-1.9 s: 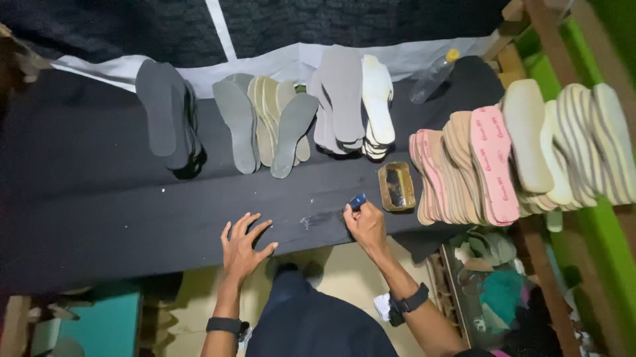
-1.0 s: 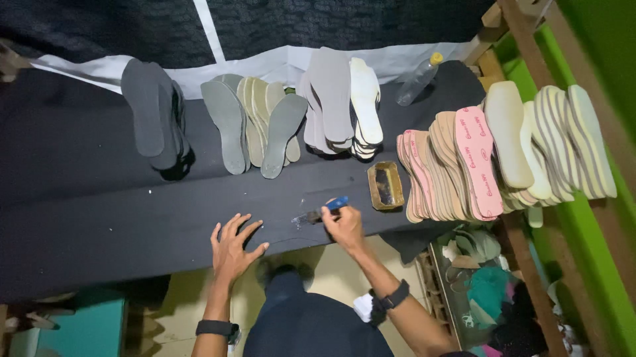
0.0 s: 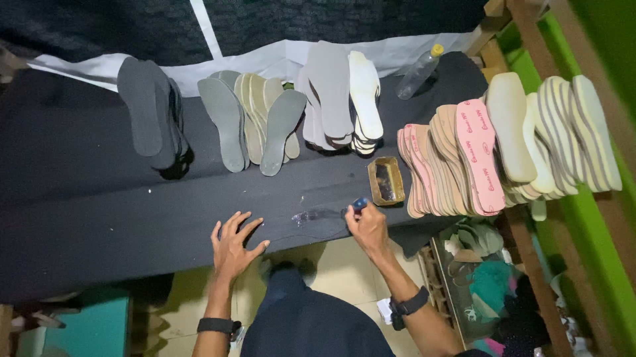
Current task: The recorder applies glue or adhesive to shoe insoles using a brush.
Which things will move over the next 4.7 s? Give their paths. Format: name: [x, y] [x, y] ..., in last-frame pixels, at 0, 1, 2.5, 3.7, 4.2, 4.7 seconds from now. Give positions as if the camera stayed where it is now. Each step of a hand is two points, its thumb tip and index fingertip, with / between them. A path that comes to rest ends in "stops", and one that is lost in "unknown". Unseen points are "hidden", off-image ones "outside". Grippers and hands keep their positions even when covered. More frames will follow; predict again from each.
blue-handled glue brush: [355, 207] [329, 212] [327, 208] [332, 212] [339, 213] [347, 216]
right hand: [349, 208]/[355, 210] [326, 212]/[331, 213] [320, 209]/[325, 209] [325, 213]/[330, 215] [329, 214]/[336, 216] [338, 217]/[345, 221]

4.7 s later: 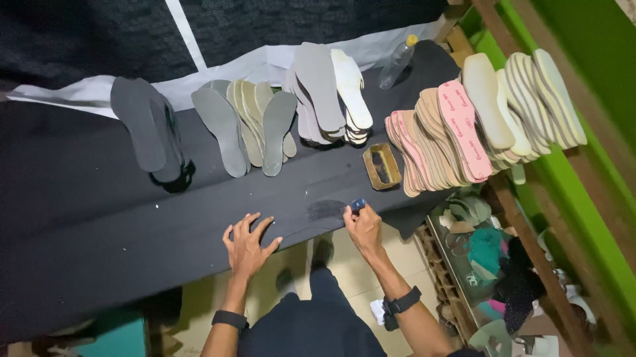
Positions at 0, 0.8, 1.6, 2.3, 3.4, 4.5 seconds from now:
blue-handled glue brush: [355, 206] [330, 211] [348, 213] [362, 211] [356, 214] [354, 210]
right hand: [347, 208]/[354, 212] [322, 214]/[327, 213] [340, 215]/[345, 213] [355, 213]/[359, 212] [348, 216]/[352, 216] [348, 213]/[353, 213]

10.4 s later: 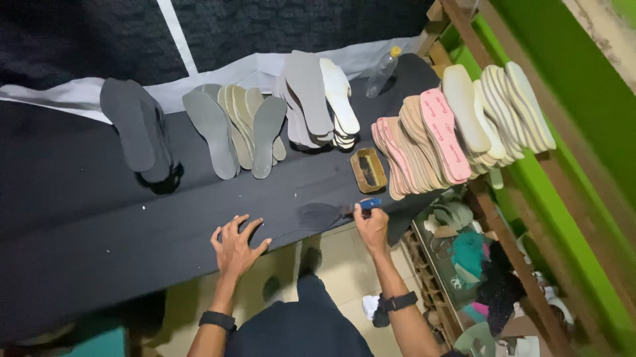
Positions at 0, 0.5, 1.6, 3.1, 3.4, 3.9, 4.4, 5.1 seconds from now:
blue-handled glue brush: [364, 205] [358, 205] [394, 150] [361, 163] [291, 195] [281, 196] [274, 200] [296, 189]
left hand: [269, 242]/[260, 221] [270, 242]/[260, 221] [273, 230]/[261, 212] [262, 221]/[246, 211] [258, 224]/[241, 209] stops
right hand: [357, 205]/[361, 205] [351, 207]/[354, 205] [390, 149]/[395, 148] [355, 161]/[360, 158] [287, 197]/[292, 194] [277, 198]/[282, 195] [268, 203]/[274, 200] [288, 193]/[295, 194]

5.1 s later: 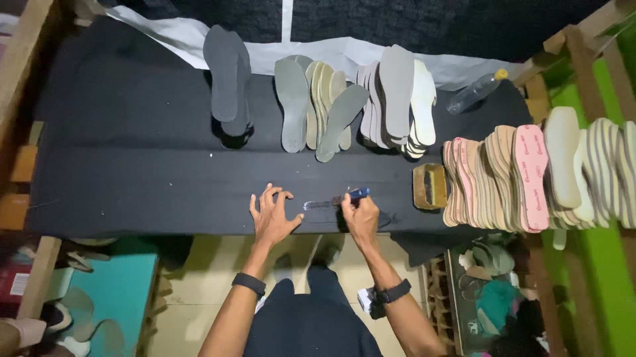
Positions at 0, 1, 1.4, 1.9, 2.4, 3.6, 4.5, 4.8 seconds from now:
blue-handled glue brush: [353, 195] [323, 201] [369, 202] [379, 203] [330, 200] [334, 197] [348, 203] [353, 204]
right hand: [344, 196]/[349, 199] [319, 201]/[324, 198] [363, 200]/[366, 203] [372, 201]/[375, 205] [324, 202]/[328, 201] [328, 199]/[332, 198] [343, 202]/[347, 204] [348, 205]/[353, 210]

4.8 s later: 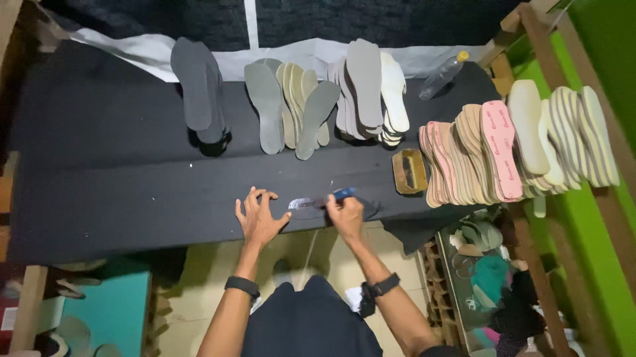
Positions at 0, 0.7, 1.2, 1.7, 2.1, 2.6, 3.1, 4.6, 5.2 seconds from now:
blue-handled glue brush: [336, 196] [355, 200] [357, 230] [341, 237] [311, 211] [318, 205] [325, 211] [331, 206] [334, 208]
left hand: [290, 216]/[274, 198] [290, 216]/[275, 198] [288, 221]/[272, 202] [277, 210]/[274, 202] [290, 200]/[289, 194] [282, 201]/[284, 190] [292, 204]/[290, 192] stops
right hand: [331, 198]/[337, 202] [349, 201]/[353, 205] [353, 227]/[354, 226] [336, 234]/[339, 233] [305, 210]/[311, 210] [310, 202]/[315, 204] [319, 209]/[323, 210] [324, 206]/[328, 210] [324, 208]/[328, 210]

